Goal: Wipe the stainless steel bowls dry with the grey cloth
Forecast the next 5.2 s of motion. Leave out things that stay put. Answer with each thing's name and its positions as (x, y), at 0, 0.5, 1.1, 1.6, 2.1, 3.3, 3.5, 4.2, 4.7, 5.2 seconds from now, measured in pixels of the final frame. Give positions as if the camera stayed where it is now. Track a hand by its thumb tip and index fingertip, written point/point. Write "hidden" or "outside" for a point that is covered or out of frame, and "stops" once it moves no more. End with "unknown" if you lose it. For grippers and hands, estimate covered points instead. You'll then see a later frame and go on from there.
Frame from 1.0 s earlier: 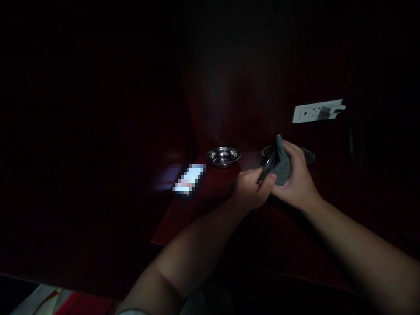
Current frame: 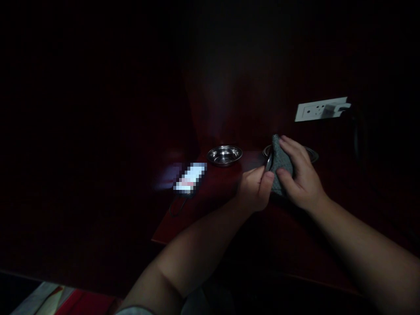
large stainless steel bowl: (271, 163) (261, 156) (263, 151) (286, 162) (276, 160) (269, 155) (271, 154) (278, 163) (274, 159) (269, 159)
grey cloth: (281, 163) (273, 162) (280, 176) (309, 167) (292, 162) (278, 178) (281, 178) (298, 156) (291, 157) (284, 160)
left hand: (272, 174)/(273, 183) (269, 171)/(272, 172) (273, 174)/(264, 183) (289, 184)/(270, 193) (280, 177)/(274, 189) (269, 171)/(264, 185) (270, 171)/(266, 185) (278, 176)/(275, 189) (275, 175)/(272, 189) (270, 176)/(271, 184)
right hand: (275, 171)/(278, 141) (269, 175)/(276, 143) (281, 166)/(266, 163) (301, 150)/(287, 150) (289, 167)/(294, 143) (280, 169)/(267, 161) (286, 165)/(269, 161) (298, 161)/(293, 146) (284, 168)/(292, 140) (273, 174)/(287, 140)

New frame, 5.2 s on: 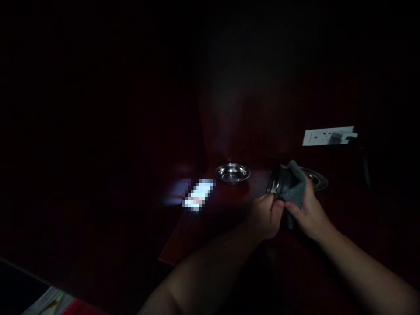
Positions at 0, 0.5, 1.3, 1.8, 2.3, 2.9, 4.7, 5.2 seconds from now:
large stainless steel bowl: (279, 183) (270, 177) (276, 181) (279, 184) (273, 182) (261, 182) (277, 182) (265, 182)
grey cloth: (295, 186) (284, 197) (292, 203) (299, 204) (292, 203) (284, 202) hidden (285, 203)
left hand: (281, 201)/(281, 209) (271, 197)/(274, 199) (277, 199)/(276, 208) (282, 203)/(275, 213) (279, 202)/(273, 212) (272, 198)/(269, 205) (286, 206)/(278, 215) (278, 204)/(274, 211)
right hand: (284, 200)/(297, 167) (270, 207)/(273, 182) (290, 192)/(281, 190) (298, 189)/(284, 192) unknown

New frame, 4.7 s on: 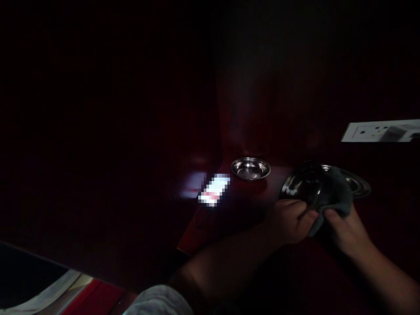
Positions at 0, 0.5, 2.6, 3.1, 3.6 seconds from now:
large stainless steel bowl: (307, 187) (291, 186) (339, 203) (329, 193) (304, 184)
grey cloth: hidden (314, 211) (396, 219) (355, 200) (324, 188)
left hand: (318, 216)/(304, 224) (306, 212)/(299, 218) (403, 238)/(367, 236) (337, 216)/(326, 229) (301, 208)/(306, 214)

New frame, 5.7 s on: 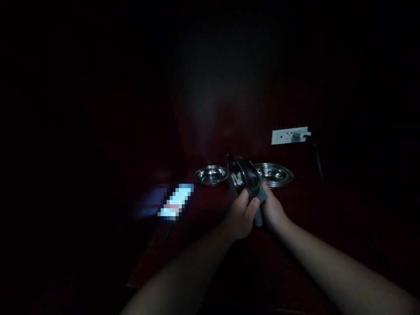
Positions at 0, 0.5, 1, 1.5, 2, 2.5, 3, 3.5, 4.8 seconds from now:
large stainless steel bowl: (243, 177) (254, 177) (259, 180) (263, 184) (255, 184) (250, 183) (252, 184) (255, 187) (250, 183)
grey cloth: (260, 202) (266, 203) (266, 206) (274, 200) (275, 181) (266, 184) (265, 184) (265, 185) (262, 185)
left hand: (260, 198)/(264, 182) (258, 199)/(266, 197) (255, 197)/(259, 207) (255, 197)/(257, 210) (257, 199)/(251, 214) (257, 197)/(252, 213) (253, 195)/(251, 211) (252, 194)/(251, 211) (254, 199)/(250, 213)
right hand: (264, 181)/(251, 179) (265, 178)/(255, 184) (266, 179)/(262, 185) (276, 177)/(267, 183) (278, 180)/(271, 177) (270, 188)/(267, 165) (269, 186)/(267, 166) (269, 185)/(265, 165) (259, 188)/(261, 166)

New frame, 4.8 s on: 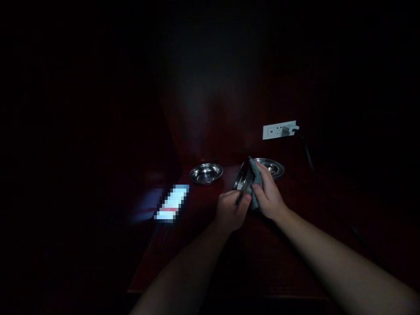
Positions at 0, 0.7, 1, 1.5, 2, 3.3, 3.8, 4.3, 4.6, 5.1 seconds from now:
large stainless steel bowl: (244, 180) (244, 179) (245, 180) (246, 184) (248, 186) (251, 202) (246, 205) (245, 204) (239, 195) (229, 185)
grey cloth: (255, 181) (255, 180) (254, 180) (253, 178) (260, 179) (262, 199) (265, 199) (269, 194) (258, 183) (257, 189)
left hand: (249, 196)/(245, 209) (248, 196)/(244, 209) (244, 195)/(244, 209) (239, 191)/(239, 208) (237, 189)/(237, 205) (241, 195)/(236, 205) (228, 188)/(224, 205) (221, 187)/(221, 202) (217, 187)/(215, 202) (222, 190)/(218, 198)
right hand: (253, 185)/(254, 162) (251, 185)/(252, 162) (249, 187)/(251, 162) (253, 186)/(249, 164) (266, 174)/(257, 161) (264, 183)/(270, 200) (272, 186)/(276, 202) (279, 180)/(278, 198) (266, 168)/(264, 175) (254, 177)/(254, 182)

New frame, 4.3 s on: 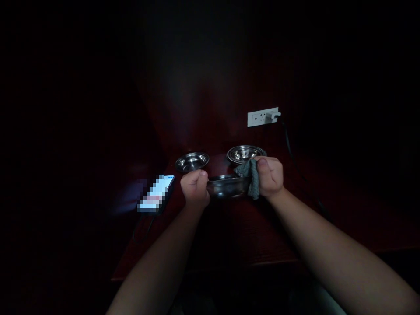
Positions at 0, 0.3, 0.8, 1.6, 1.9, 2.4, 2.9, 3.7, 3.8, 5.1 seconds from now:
large stainless steel bowl: (227, 186) (222, 179) (213, 170) (218, 161) (218, 162) (220, 162) (220, 159) (225, 162) (224, 162) (222, 157)
grey cloth: (250, 175) (241, 166) (241, 173) (238, 159) (241, 161) (245, 158) (245, 156) (248, 156) (248, 156) (248, 153)
left hand: (203, 171)/(205, 187) (200, 171)/(198, 187) (205, 174)/(202, 182) (214, 174)/(198, 151) (216, 175)/(200, 151) (211, 176)/(202, 156) (224, 176)/(201, 153) (218, 179)/(208, 155) (218, 179)/(208, 155) (218, 174)/(203, 156)
right hand: (258, 160)/(259, 178) (248, 152)/(247, 159) (238, 162)/(238, 167) (240, 166)/(236, 162) (240, 161)/(236, 164) (247, 154)/(242, 167) (247, 154)/(242, 163) (250, 153)/(246, 162) stops

